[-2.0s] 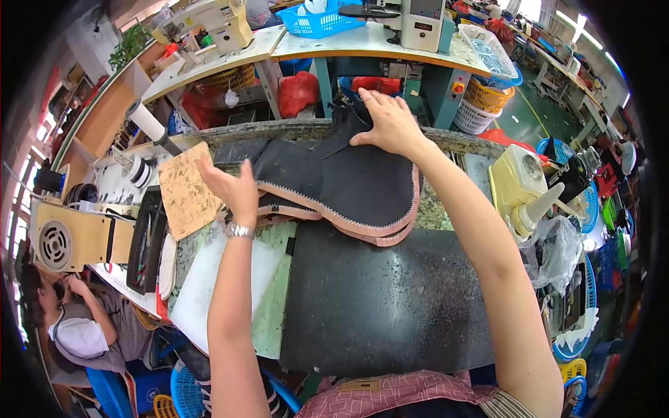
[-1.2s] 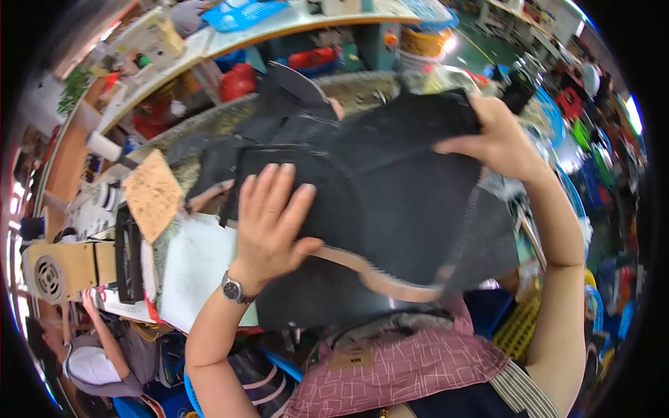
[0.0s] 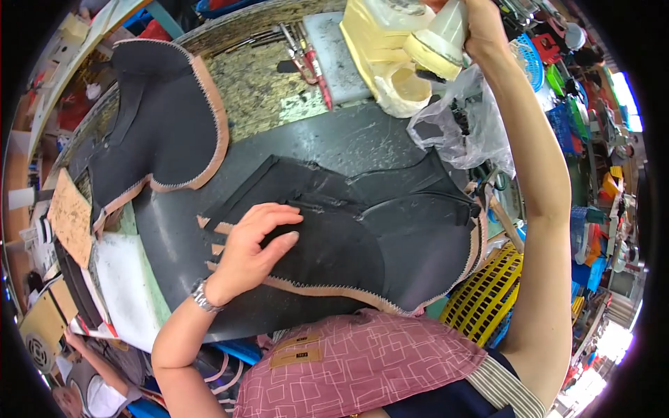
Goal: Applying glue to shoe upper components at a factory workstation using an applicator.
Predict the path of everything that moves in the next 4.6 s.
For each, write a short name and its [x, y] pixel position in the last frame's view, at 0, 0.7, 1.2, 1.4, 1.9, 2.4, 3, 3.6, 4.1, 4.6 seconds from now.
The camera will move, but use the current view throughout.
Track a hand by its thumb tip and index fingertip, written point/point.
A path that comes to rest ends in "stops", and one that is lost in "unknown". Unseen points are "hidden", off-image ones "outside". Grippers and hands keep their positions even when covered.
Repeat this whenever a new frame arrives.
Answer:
yellow glue brush: hidden [432, 43] [433, 63] [413, 34] [449, 90] [454, 103] [353, 202] [346, 226] [417, 194] [310, 215]
cone-shaped glue pot cover: [441, 40] [476, 13] outside outside outside stops
black shoe upper with tan trim: [366, 246] [372, 249] [372, 249] [372, 249] [372, 249] [372, 249] [372, 249] [372, 249] [372, 249] [350, 268]
black shoe upper with tan trim: [319, 176] hidden hidden hidden [325, 176] [323, 183] [303, 190] [295, 194] [272, 204] [272, 204]
left hand: [293, 238]/[296, 220] [444, 52]/[429, 21] [425, 94]/[404, 69] [420, 74]/[395, 50] [346, 114]/[341, 70] [305, 187]/[308, 175] [302, 189]/[319, 181] [299, 190]/[320, 181] [249, 167]/[250, 141] [291, 281]/[263, 247]

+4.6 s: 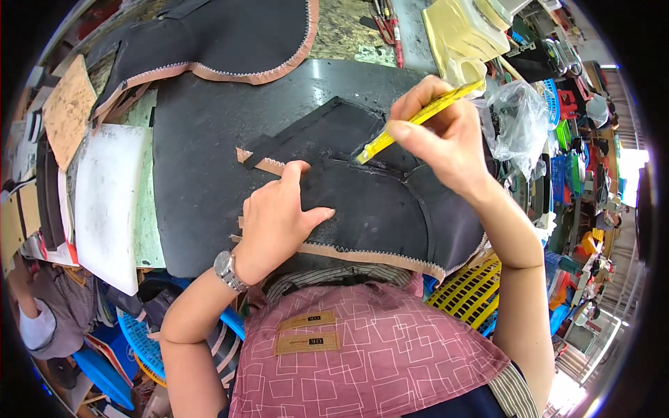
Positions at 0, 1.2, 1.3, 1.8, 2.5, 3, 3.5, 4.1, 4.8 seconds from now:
yellow glue brush: [416, 119] [342, 257] [352, 251] [377, 152] [495, 85] [420, 206] [534, 96] [496, 75] [453, 185]
black shoe upper with tan trim: [387, 214] [381, 200] [381, 194] [364, 204] [381, 201] [370, 211] [385, 213] [343, 192] [343, 223]
left hand: [323, 213]/[304, 168] [301, 160]/[290, 140] [300, 160]/[289, 141] [291, 155]/[281, 132] [347, 181]/[368, 143] [347, 176]/[366, 142] [419, 175]/[440, 124] [342, 125]/[319, 113] [346, 140]/[335, 100]
right hand: [385, 129]/[405, 122] [362, 231]/[349, 220] [365, 234]/[354, 224] [391, 147]/[386, 130] [511, 81]/[497, 77] [422, 218]/[415, 209] [532, 99]/[525, 97] [516, 76]/[501, 72] [437, 178]/[443, 184]

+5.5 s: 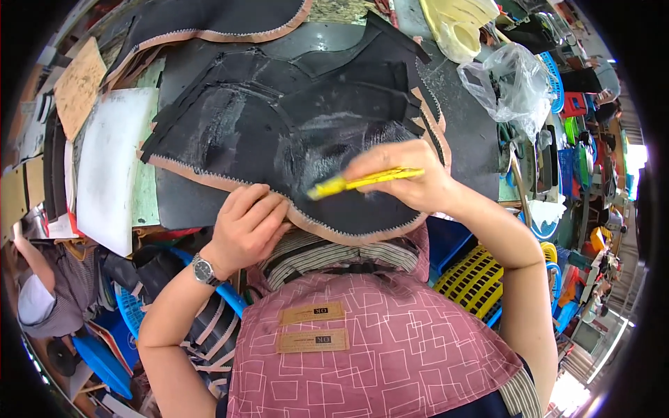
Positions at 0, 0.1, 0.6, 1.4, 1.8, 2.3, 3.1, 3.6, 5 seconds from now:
yellow glue brush: [364, 182] [361, 225] [405, 179] [351, 122] [500, 86] [478, 40] [221, 127] outside [386, 83]
black shoe upper with tan trim: [291, 157] [290, 158] [287, 143] [276, 128] [292, 127] hidden [78, 103] stops
black shoe upper with tan trim: [287, 82] [287, 82] [287, 82] [287, 82] [287, 82] [287, 82] [258, 87] [260, 101] [295, 104]
left hand: [281, 223]/[286, 205] [275, 221]/[280, 202] [272, 202]/[273, 183] [279, 187]/[284, 177] [205, 110]/[206, 108] unknown
right hand: [365, 193]/[351, 186] [373, 217]/[361, 214] [408, 179]/[399, 170] [372, 119]/[366, 110] [499, 92]/[492, 83] [483, 40]/[477, 45] [239, 123]/[220, 116] outside [390, 81]/[384, 72]

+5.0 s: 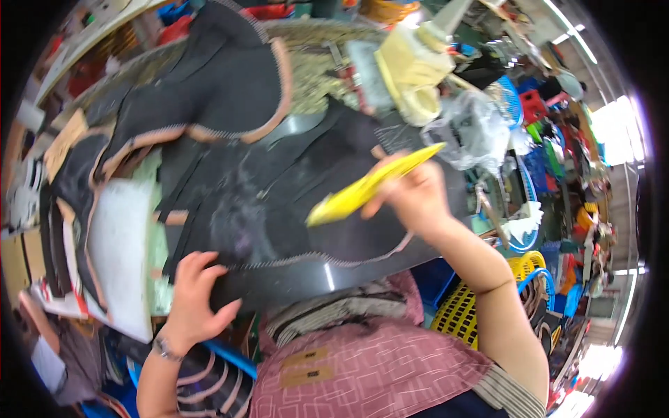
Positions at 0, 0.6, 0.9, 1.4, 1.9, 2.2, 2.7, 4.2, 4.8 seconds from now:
yellow glue brush: [371, 186] [444, 108] [374, 150] [419, 199] [463, 116] [453, 101] [342, 199] [330, 160] [439, 95]
black shoe upper with tan trim: [293, 204] [329, 197] [323, 204] [345, 210] [313, 208] [316, 213] [305, 230] [301, 232] [69, 171]
left hand: [231, 303]/[221, 273] [355, 139]/[358, 115] [335, 148]/[332, 136] [348, 211]/[345, 175] [313, 287]/[319, 248] [290, 233]/[297, 201] [279, 240]/[301, 180] [258, 239]/[261, 206] [25, 247]/[27, 234]
right hand: [374, 185]/[368, 175] [455, 100]/[448, 103] [362, 157]/[368, 152] [406, 194]/[412, 196] [468, 115]/[461, 118] [460, 96]/[456, 101] [347, 208]/[339, 198] [333, 169]/[323, 156] [443, 95]/[439, 95]

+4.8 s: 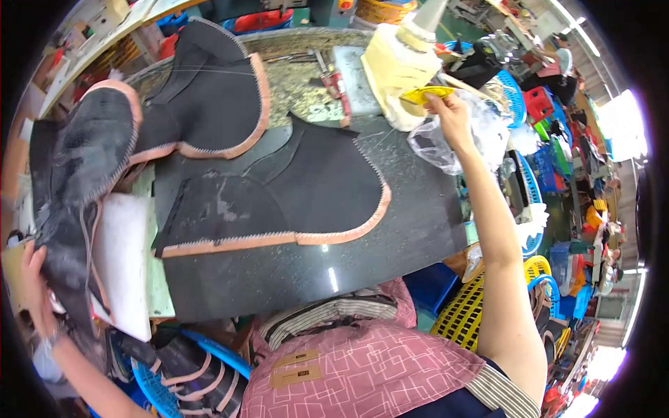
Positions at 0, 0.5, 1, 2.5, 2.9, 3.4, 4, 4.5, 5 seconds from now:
yellow glue brush: [425, 95] [256, 155] [238, 257] [321, 215] [424, 97] [342, 138] [432, 101] [428, 101] [304, 172]
black shoe upper with tan trim: [75, 183] [82, 204] stops
black shoe upper with tan trim: [282, 199] [283, 205] [284, 193] [282, 206] [286, 214] [299, 228] [288, 220] [295, 220] [299, 225]
left hand: [36, 250]/[38, 239] [195, 230]/[193, 204] [194, 227]/[194, 206] [199, 282]/[194, 258] [299, 160]/[303, 133] [299, 158]/[297, 153] [293, 159]/[281, 111] [272, 232]/[279, 183] [261, 241]/[268, 175]
right hand: [429, 95]/[426, 95] [261, 149]/[259, 151] [247, 257]/[234, 250] [327, 229]/[318, 220] [428, 98]/[426, 99] [332, 153]/[338, 141] [435, 102]/[433, 102] [432, 100]/[431, 103] [308, 175]/[300, 169]

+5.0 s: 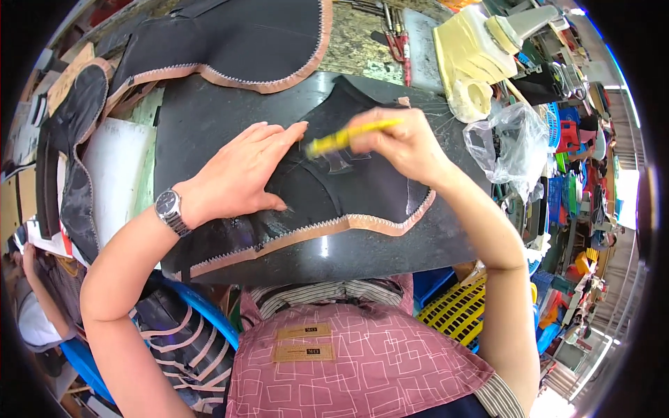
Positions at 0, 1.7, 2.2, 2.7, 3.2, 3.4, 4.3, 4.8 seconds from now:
yellow glue brush: [351, 135] [484, 184] [451, 169] [474, 164] [495, 98] [492, 92] [356, 186] [360, 259]
black shoe upper with tan trim: [319, 188] [208, 46] [80, 142] [68, 131] stops
black shoe upper with tan trim: [214, 37] [214, 37] [214, 37] [235, 2] [265, 145] [266, 115] [378, 198] [373, 197]
left hand: [276, 203]/[304, 127] [129, 85]/[150, 1] [61, 109]/[49, 77] [160, 2]/outside [257, 223]/[281, 206] [289, 197]/[303, 185] [285, 249]/[289, 215] [283, 251]/[285, 217]
right hand: [357, 140]/[347, 130] [489, 182]/[480, 179] [462, 169]/[453, 169] [487, 164]/[476, 160] [502, 99]/[497, 96] [500, 94]/[494, 93] [365, 183]/[358, 175] [367, 247]/[362, 242]

